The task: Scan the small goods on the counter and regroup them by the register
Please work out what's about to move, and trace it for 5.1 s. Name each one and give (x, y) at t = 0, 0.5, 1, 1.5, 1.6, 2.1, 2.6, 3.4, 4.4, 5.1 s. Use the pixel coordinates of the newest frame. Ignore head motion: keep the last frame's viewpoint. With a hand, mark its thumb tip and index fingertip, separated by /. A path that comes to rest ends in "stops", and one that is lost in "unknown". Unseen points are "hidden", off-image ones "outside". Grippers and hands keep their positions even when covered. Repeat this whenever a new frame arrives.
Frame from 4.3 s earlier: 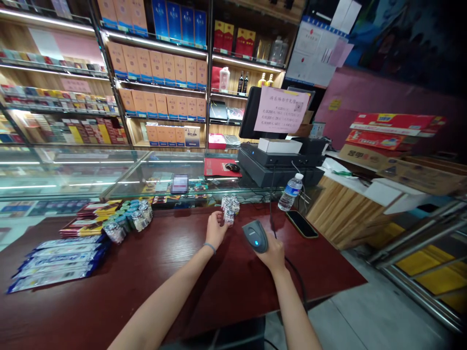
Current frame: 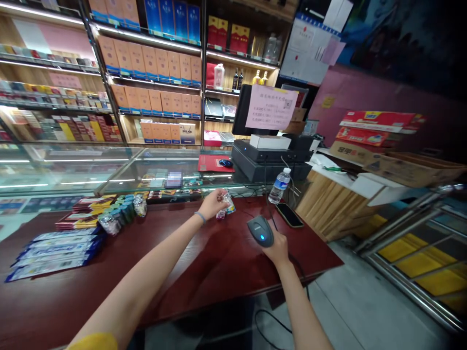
gray barcode scanner: (260, 232) (264, 231) (262, 232) (261, 230) (260, 230) (233, 225) (200, 233) (199, 236) (192, 251) (237, 234)
small white wrapped bottle: (140, 206) (140, 206) (140, 206) (140, 206) (140, 206) (140, 206) (140, 206) (149, 214) (153, 218) (194, 219)
left hand: (229, 205)/(227, 195) (232, 210)/(235, 202) (228, 208)/(232, 201) (229, 207)/(231, 200) (229, 208)/(231, 198) (164, 212)/(161, 204) (143, 216)/(131, 200) (147, 215)/(142, 209) (141, 218)/(143, 215) (195, 219)/(187, 212)
right hand: (261, 236)/(264, 223) (264, 235)/(267, 224) (263, 235)/(265, 224) (260, 234)/(264, 222) (259, 234)/(263, 222) (230, 230)/(234, 220) (198, 237)/(200, 226) (200, 240)/(199, 227) (197, 250)/(193, 238) (237, 239)/(238, 225)

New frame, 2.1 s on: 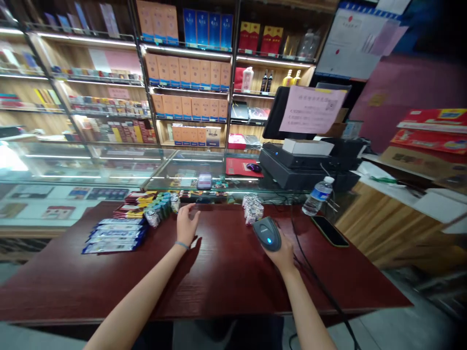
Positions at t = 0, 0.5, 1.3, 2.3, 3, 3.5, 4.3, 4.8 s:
gray barcode scanner: (267, 234) (232, 237) (231, 241) (224, 254) (271, 244) (293, 247) stops
small white wrapped bottle: (175, 203) (175, 204) (183, 211) (186, 216) (225, 222) (257, 221) (252, 220) (252, 221)
left hand: (198, 212)/(196, 205) (178, 213)/(169, 197) (183, 213)/(178, 206) (178, 215)/(179, 213) (227, 222)/(219, 215) (265, 227)/(256, 222) (260, 226)/(257, 224) (259, 224)/(257, 225)
right hand: (263, 239)/(268, 228) (230, 242)/(232, 230) (232, 244)/(232, 232) (230, 254)/(226, 242) (271, 249)/(273, 235) (292, 252)/(295, 238) stops

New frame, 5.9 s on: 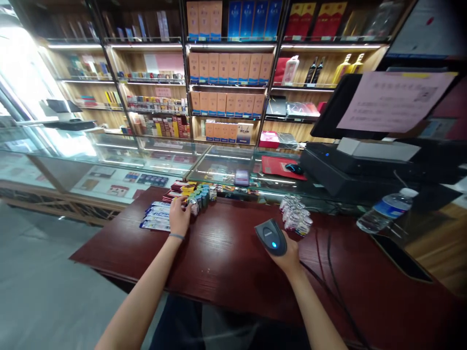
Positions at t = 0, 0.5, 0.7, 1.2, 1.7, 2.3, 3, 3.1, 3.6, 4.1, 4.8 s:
gray barcode scanner: (271, 238) (267, 243) (269, 244) (264, 247) (261, 251) (280, 244) (322, 262) (330, 266) (350, 276) (346, 274) (283, 242)
small white wrapped bottle: (194, 207) (193, 204) (208, 204) (223, 209) (225, 209) (234, 219) (251, 224) (262, 227) (294, 228) stops
left hand: (191, 204)/(188, 199) (196, 205)/(193, 200) (206, 202)/(201, 195) (217, 204)/(220, 204) (218, 205)/(218, 204) (238, 218)/(233, 213) (253, 233)/(252, 223) (263, 235)/(261, 224) (295, 237)/(289, 228) (297, 240)/(290, 226) (213, 207)/(210, 200)
right hand: (268, 242)/(273, 231) (268, 247)/(270, 234) (269, 248)/(270, 234) (269, 250)/(267, 237) (267, 254)/(263, 240) (281, 248)/(282, 235) (322, 266)/(325, 253) (329, 269)/(332, 256) (347, 278)/(353, 262) (344, 277)/(351, 261) (282, 246)/(285, 234)

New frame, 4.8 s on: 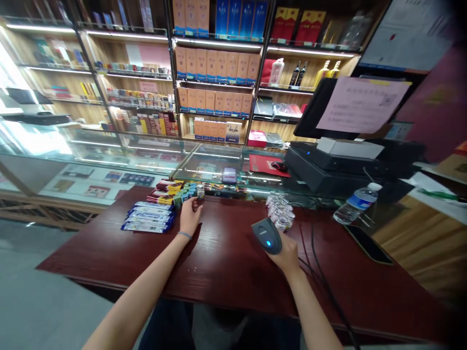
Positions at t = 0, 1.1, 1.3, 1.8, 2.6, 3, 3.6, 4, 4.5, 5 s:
gray barcode scanner: (267, 236) (256, 238) (254, 239) (248, 246) (246, 250) (262, 246) (313, 256) (332, 267) stops
small white wrapped bottle: (200, 192) (205, 185) (213, 200) (209, 213) (208, 211) (221, 213) (279, 229) (288, 233) (280, 227) (280, 226)
left hand: (201, 205)/(197, 198) (211, 187)/(206, 183) (206, 193)/(209, 190) (204, 205)/(211, 207) (206, 206)/(209, 205) (222, 213)/(222, 206) (284, 239)/(280, 228) (291, 241)/(288, 229) (287, 237)/(286, 234) (288, 236)/(284, 234)
right hand: (267, 240)/(269, 228) (260, 241)/(258, 230) (259, 242)/(257, 231) (254, 248)/(250, 235) (251, 251)/(248, 239) (265, 249)/(264, 235) (314, 263)/(317, 249) (333, 274)/(338, 260) stops

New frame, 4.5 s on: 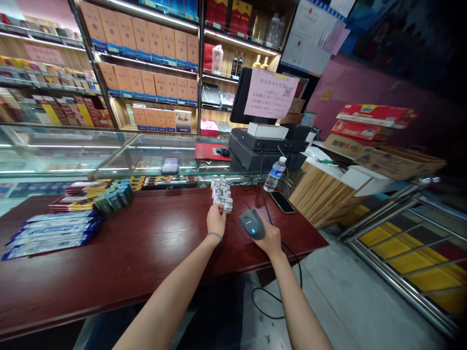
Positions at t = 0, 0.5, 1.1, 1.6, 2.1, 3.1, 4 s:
gray barcode scanner: (252, 226) (252, 224) (209, 217) (169, 223) (169, 228) (172, 227) (175, 222)
blue and white sachet: (44, 249) (44, 249) (44, 249) (44, 249) (55, 243) (60, 214) (129, 203)
left hand: (225, 212)/(223, 210) (226, 211)/(222, 211) (155, 209)/(154, 206) (44, 231)/(42, 226) (55, 235)/(64, 219) (56, 222)/(59, 212) (130, 203)/(127, 204)
right hand: (254, 230)/(256, 218) (253, 229)/(255, 218) (209, 220)/(212, 209) (172, 225)/(172, 215) (174, 228)/(172, 219) (175, 227)/(175, 216) (179, 225)/(177, 214)

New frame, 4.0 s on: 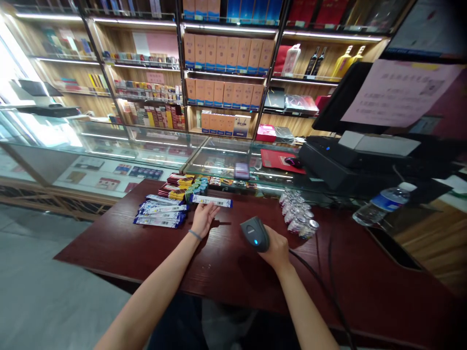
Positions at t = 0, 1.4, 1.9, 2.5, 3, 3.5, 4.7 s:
gray barcode scanner: (255, 234) (290, 238) (315, 245) (317, 245) (311, 243) (268, 236) (253, 239)
blue and white sachet: (212, 201) (252, 200) (268, 206) (268, 202) (263, 201) stops
left hand: (213, 202)/(209, 202) (247, 205)/(252, 199) (259, 205)/(264, 206) (261, 202)/(266, 202) (248, 204)/(252, 200) (202, 206)/(205, 201) (156, 215)/(160, 211)
right hand: (259, 238)/(259, 226) (291, 242)/(293, 228) (316, 247)/(320, 235) (316, 246)/(322, 235) (310, 246)/(315, 234) (270, 241)/(272, 227) (254, 242)/(256, 229)

